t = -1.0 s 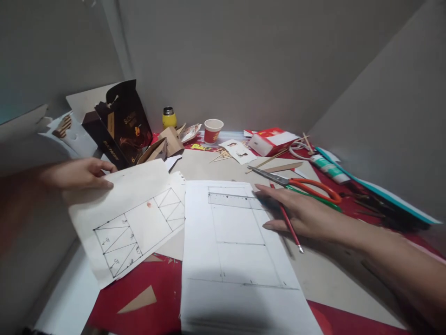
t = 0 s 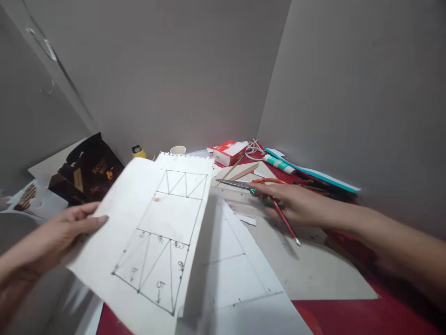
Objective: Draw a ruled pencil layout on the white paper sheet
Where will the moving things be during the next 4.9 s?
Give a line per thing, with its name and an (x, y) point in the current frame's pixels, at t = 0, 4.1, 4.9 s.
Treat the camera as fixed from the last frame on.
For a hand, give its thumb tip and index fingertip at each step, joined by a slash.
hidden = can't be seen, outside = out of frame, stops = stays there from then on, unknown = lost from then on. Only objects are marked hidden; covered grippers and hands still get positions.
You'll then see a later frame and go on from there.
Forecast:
paper sheet with triangle diagram: (150, 237) (188, 244) (188, 244)
clear plastic ruler: (238, 188) (232, 228) (237, 219)
red pencil: (284, 219) (292, 263) (290, 251)
left hand: (117, 221)/(122, 210) outside (256, 328)/(251, 310)
right hand: (266, 206)/(243, 189) (273, 239)/(248, 216) (273, 234)/(251, 210)

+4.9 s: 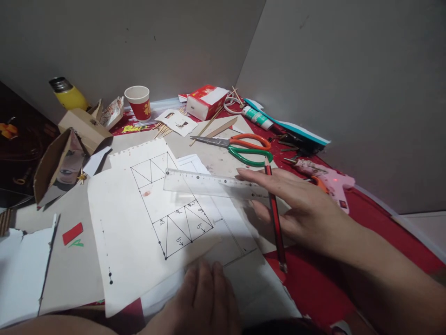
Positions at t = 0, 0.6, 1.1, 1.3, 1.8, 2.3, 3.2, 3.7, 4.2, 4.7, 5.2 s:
paper sheet with triangle diagram: (153, 223) (156, 220) (159, 220) (154, 233) (164, 243) (169, 235) (164, 227) stops
clear plastic ruler: (215, 185) (234, 156) (234, 153) (222, 172) (204, 193) (181, 187) (178, 188) stops
red pencil: (276, 217) (295, 204) (292, 204) (281, 213) (271, 222) (227, 197) (228, 196) (226, 194) stops
left hand: (233, 301)/(226, 279) (149, 162)/(138, 137) (142, 153)/(136, 151) (149, 165)/(143, 163) (144, 154)/(148, 160) (178, 233)/(171, 201) (172, 235)/(168, 205) (173, 235)/(168, 205) (180, 233)/(170, 202) (176, 232)/(169, 202) (180, 235)/(169, 201)
right hand: (254, 197)/(234, 172) (266, 180)/(260, 150) (264, 179)/(257, 150) (259, 185)/(243, 162) (252, 192)/(223, 186) (213, 181)/(195, 181) (212, 182)/(195, 176) (212, 181)/(194, 175) (213, 177)/(195, 174) stops

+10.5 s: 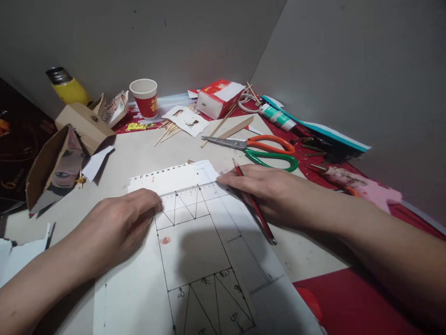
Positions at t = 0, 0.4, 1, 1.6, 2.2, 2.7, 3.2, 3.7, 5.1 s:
paper sheet with triangle diagram: (176, 256) (176, 256) (176, 256) (176, 256) (176, 256) (176, 256) (176, 256) (176, 256) (157, 259)
clear plastic ruler: (194, 195) (194, 196) (193, 195) (192, 195) (192, 194) (191, 195) (193, 194) (193, 194) (232, 151)
red pencil: (254, 203) (254, 203) (254, 204) (254, 204) (259, 201) (253, 203) (253, 204) (253, 204) (381, 229)
right hand: (240, 192)/(216, 185) (240, 192)/(216, 184) (241, 191)/(217, 186) (239, 192)/(216, 186) (241, 191)/(217, 183) (239, 191)/(215, 185) (240, 190)/(216, 186) (241, 190)/(215, 185) (297, 189)/(272, 161)

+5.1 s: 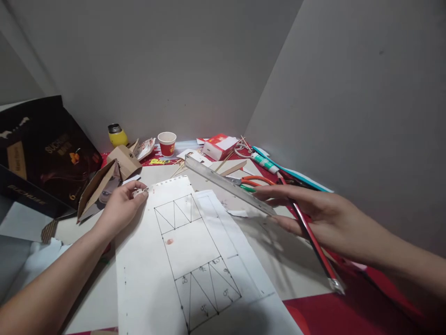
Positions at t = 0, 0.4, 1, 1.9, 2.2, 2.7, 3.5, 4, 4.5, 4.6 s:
paper sheet with triangle diagram: (178, 256) (175, 259) (170, 264) (170, 263) (170, 263) (170, 263) (170, 263) (167, 265) (134, 269) (127, 274)
clear plastic ruler: (230, 186) (231, 210) (214, 222) (213, 221) (213, 221) (213, 220) (212, 222) (215, 220) (238, 197) (239, 197)
red pencil: (312, 237) (298, 245) (272, 236) (268, 236) (266, 235) (264, 233) (263, 235) (267, 232) (297, 219) (298, 220)
right hand: (269, 213)/(254, 194) (274, 225)/(255, 210) (257, 221)/(237, 215) (252, 220)/(232, 214) (251, 222)/(233, 215) (251, 221)/(232, 214) (251, 222)/(230, 215) (256, 219)/(233, 212) (283, 205)/(261, 194) (283, 207)/(261, 195)

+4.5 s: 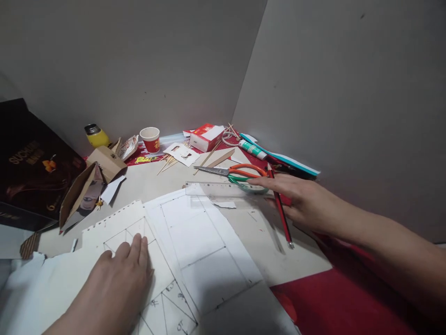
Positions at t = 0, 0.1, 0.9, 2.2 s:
paper sheet with triangle diagram: (122, 274) (114, 281) (113, 288) (113, 288)
clear plastic ruler: (223, 190) (224, 190) (224, 201) (208, 200)
left hand: (126, 272)/(145, 252) (118, 272)/(130, 264) (211, 316)/(211, 253) (221, 261)/(196, 215)
right hand: (267, 194)/(245, 184) (267, 196)/(246, 185) (270, 202)/(242, 192) unknown

